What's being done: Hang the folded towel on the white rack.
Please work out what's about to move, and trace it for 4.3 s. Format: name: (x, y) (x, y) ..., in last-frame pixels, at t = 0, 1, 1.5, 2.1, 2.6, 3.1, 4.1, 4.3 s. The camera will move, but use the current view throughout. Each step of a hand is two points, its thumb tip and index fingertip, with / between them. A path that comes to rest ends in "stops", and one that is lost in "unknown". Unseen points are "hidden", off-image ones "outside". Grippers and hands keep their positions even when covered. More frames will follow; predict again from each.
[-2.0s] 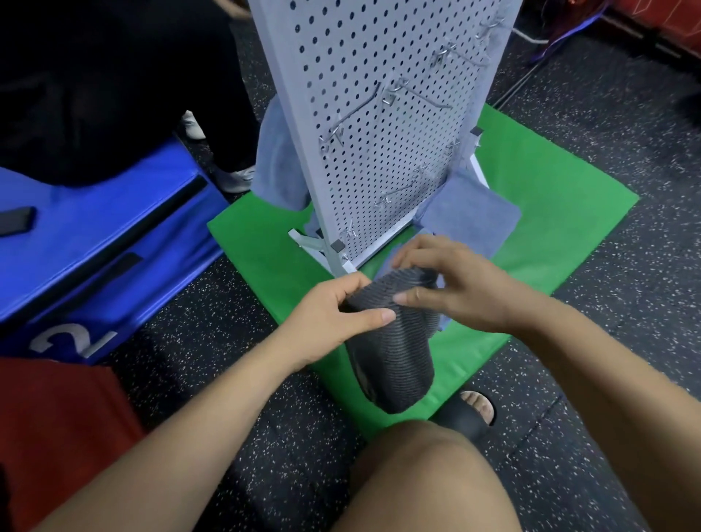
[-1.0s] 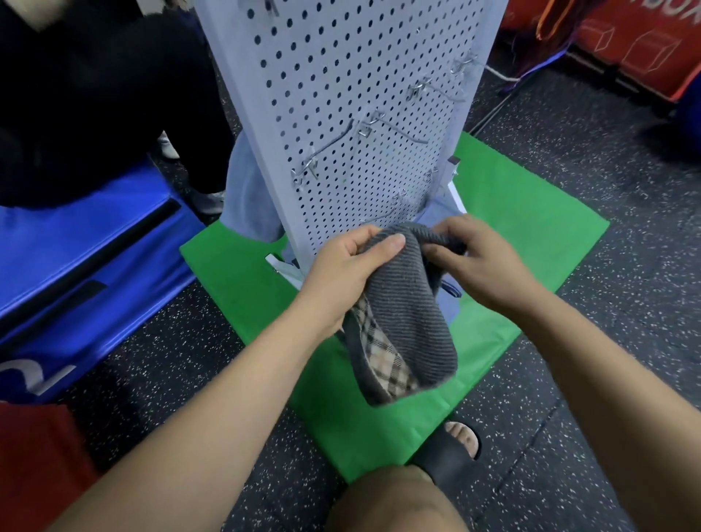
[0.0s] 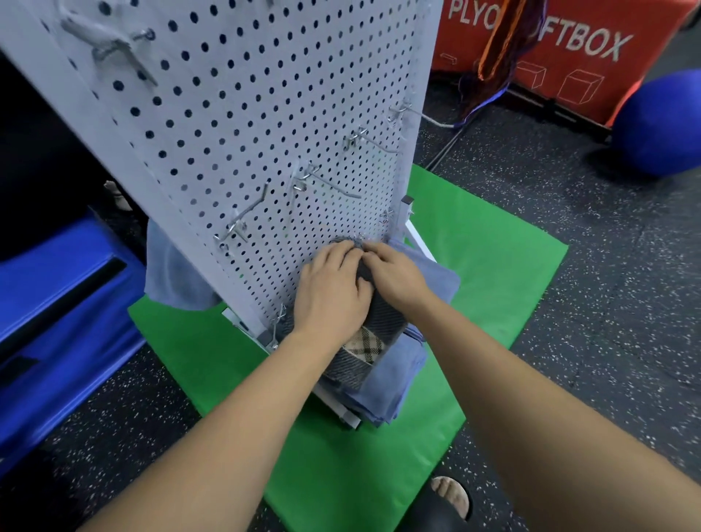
gray towel with plaid band: (369, 324) (360, 320) (360, 323) (356, 332) (350, 337) (352, 338) (342, 329) (338, 341)
blue towel: (390, 378) (390, 378) (390, 378) (390, 378) (390, 378) (390, 378) (418, 361) (469, 353)
left hand: (359, 277)/(356, 252) (375, 263)/(364, 252) (373, 279)/(358, 262) (364, 289)/(352, 265) (355, 295)/(344, 277) (366, 295)/(353, 275) (328, 311)/(345, 294) (326, 325)/(350, 295)
right hand: (368, 255)/(357, 252) (418, 322)/(424, 317) (409, 269)/(407, 266) (359, 253)/(361, 255) (364, 241)/(369, 250) (402, 367)/(422, 362) (413, 356)/(421, 365) (467, 338)/(479, 356)

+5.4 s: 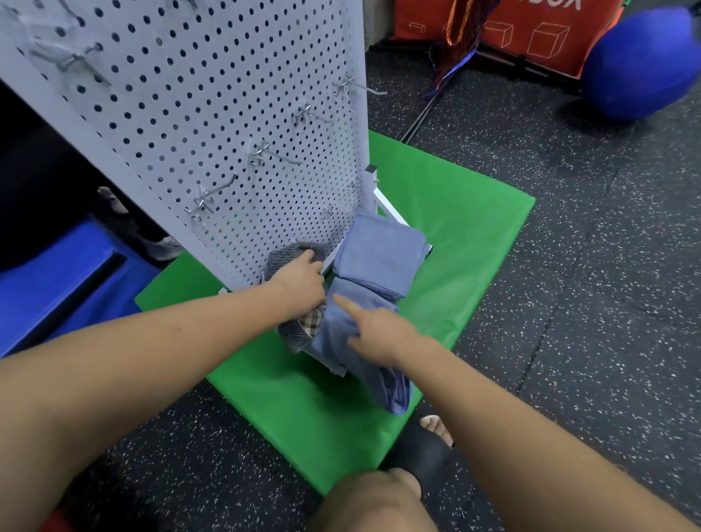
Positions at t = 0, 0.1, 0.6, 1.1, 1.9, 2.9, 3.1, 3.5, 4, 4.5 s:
gray towel with plaid band: (298, 307) (299, 309) (291, 272) (308, 304) (312, 306) (295, 310) stops
blue towel: (370, 351) (366, 352) (372, 350) (373, 354) (379, 350) (431, 283) (408, 294) (406, 258) (411, 271) (370, 314)
left hand: (305, 303)/(306, 294) (304, 299)/(304, 291) (308, 309)/(308, 290) (299, 273)/(312, 261) (341, 275)/(348, 250) (415, 283)/(397, 268) (404, 307)/(377, 296) (366, 292)/(357, 248) (363, 293)/(359, 267) (345, 335)/(321, 334)
right hand: (354, 335)/(337, 291) (336, 334)/(321, 300) (348, 339)/(333, 313) (352, 342)/(337, 313) (370, 332)/(354, 303) (473, 244)/(472, 204) (471, 231)/(461, 215) (469, 198)/(455, 169) (471, 252)/(448, 214) (461, 252)/(457, 256)

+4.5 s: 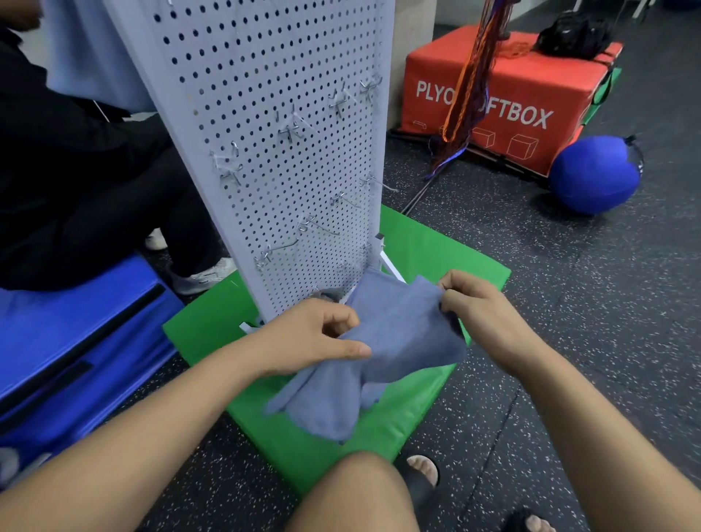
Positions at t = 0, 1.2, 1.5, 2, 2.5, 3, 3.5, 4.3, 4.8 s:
blue towel: (378, 346) (294, 252) (303, 274) (294, 288) (289, 275) stops
blue towel: (361, 368) (361, 368) (361, 368) (361, 368) (361, 368) (368, 358) (420, 324) (452, 263) (344, 261)
left hand: (367, 351)/(352, 349) (277, 212)/(284, 201) (279, 234)/(288, 237) (278, 250)/(298, 247) (356, 318)/(363, 315) (355, 372)/(354, 355) (407, 325)/(403, 334) (432, 229)/(426, 209) (381, 212)/(385, 203)
right hand: (443, 303)/(440, 306) (299, 216)/(305, 189) (304, 226)/(303, 234) (314, 253)/(312, 273) (392, 357)/(390, 360) (378, 367)/(387, 367) (441, 308)/(450, 311) (546, 225)/(569, 229) (409, 220)/(423, 218)

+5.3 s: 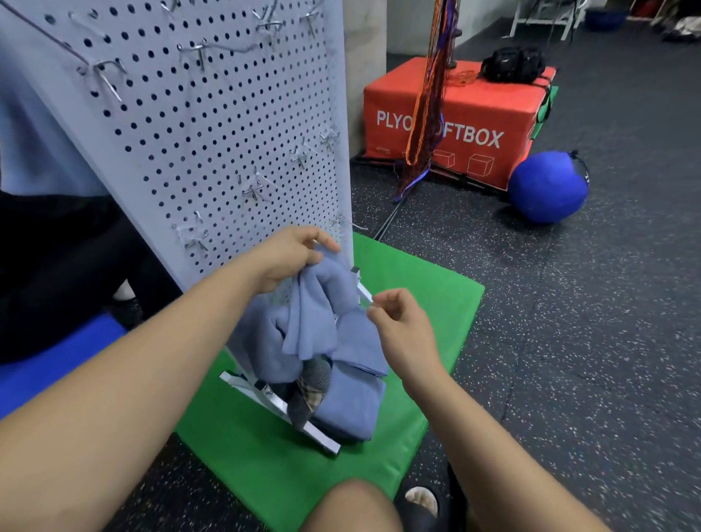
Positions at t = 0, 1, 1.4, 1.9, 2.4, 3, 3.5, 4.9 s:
blue towel: (318, 305) (305, 316) (330, 304) (335, 301) (330, 303) (338, 314) (328, 302) (328, 302)
blue towel: (350, 401) (350, 401) (350, 401) (350, 401) (350, 401) (350, 401) (408, 372) (351, 259)
left hand: (312, 263)/(332, 256) (307, 292)/(309, 276) (291, 275)/(302, 273) (314, 290)/(312, 278) (300, 295)/(329, 277) (332, 315)/(345, 301) (382, 329)/(387, 316) (350, 231)/(343, 237)
right hand: (372, 311)/(375, 303) (302, 318)/(318, 314) (329, 356)/(342, 334) (382, 394)/(387, 385) (364, 417)/(374, 424) (364, 399)/(367, 404) (426, 332)/(447, 336) (438, 299)/(432, 302)

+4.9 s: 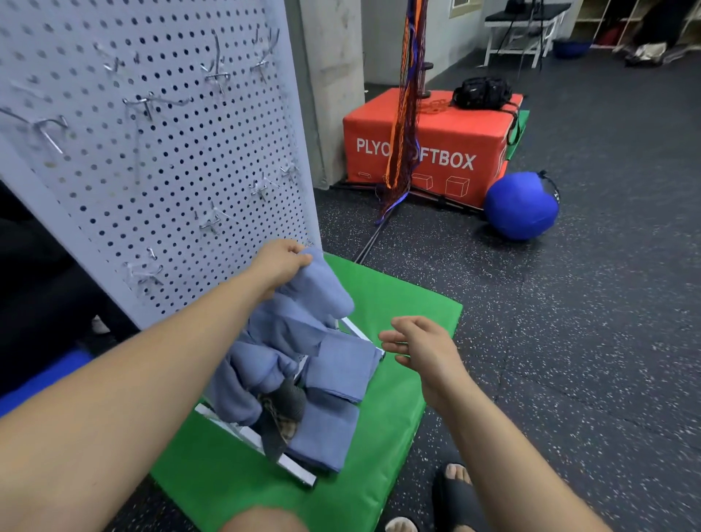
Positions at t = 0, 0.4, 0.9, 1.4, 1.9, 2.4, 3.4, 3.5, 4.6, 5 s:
blue towel: (318, 285) (306, 291) (303, 296) (320, 301) (323, 301) (315, 298) stops
blue towel: (325, 432) (325, 432) (325, 432) (325, 432) (325, 432) (325, 432) (332, 426) (339, 428) (367, 298) (367, 250)
left hand: (312, 259)/(306, 265) (293, 256)/(291, 266) (276, 279)/(296, 261) (293, 283)/(299, 278) (305, 301)/(313, 280) (328, 403)/(331, 401) (317, 427)/(307, 429) (320, 429)/(311, 432) (376, 268)/(356, 284) (355, 231)/(352, 239)
right hand: (395, 323)/(390, 326) (389, 328)/(384, 330) (385, 330)/(380, 332) (382, 332)/(378, 335) (374, 339)/(371, 342) (357, 403)/(360, 412) (350, 425)/(358, 432) (360, 418)/(369, 421) (394, 315)/(400, 309) (398, 317)/(403, 303)

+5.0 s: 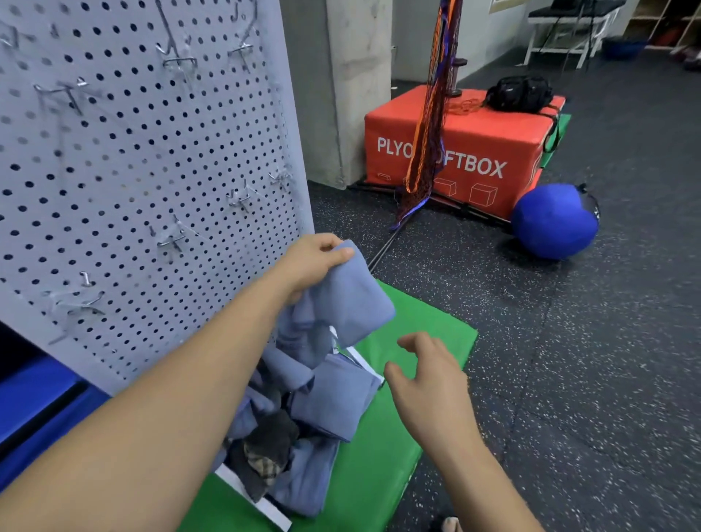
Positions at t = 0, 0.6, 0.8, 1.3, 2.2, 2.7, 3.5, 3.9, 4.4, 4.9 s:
blue towel: (348, 294) (324, 298) (328, 311) (313, 321) (253, 339) stops
blue towel: (334, 397) (334, 397) (334, 397) (334, 397) (334, 397) (332, 391) (334, 377) (276, 395) (171, 405) (96, 395)
left hand: (352, 252)/(347, 261) (312, 256)/(310, 254) (314, 265)/(307, 255) (324, 316)/(320, 310) (324, 323)/(309, 318) (324, 315)/(327, 298) (326, 320)/(318, 335) (290, 323)/(286, 325) (164, 336)/(158, 339) (35, 327)/(31, 333)
right hand: (391, 365)/(400, 346) (377, 366)/(381, 352) (383, 373)/(386, 359) (357, 380)/(358, 370) (351, 424)/(362, 432) (344, 400)/(350, 402) (364, 392)/(375, 388) (308, 415)/(323, 402) (165, 352)/(162, 325) (97, 327)/(108, 329)

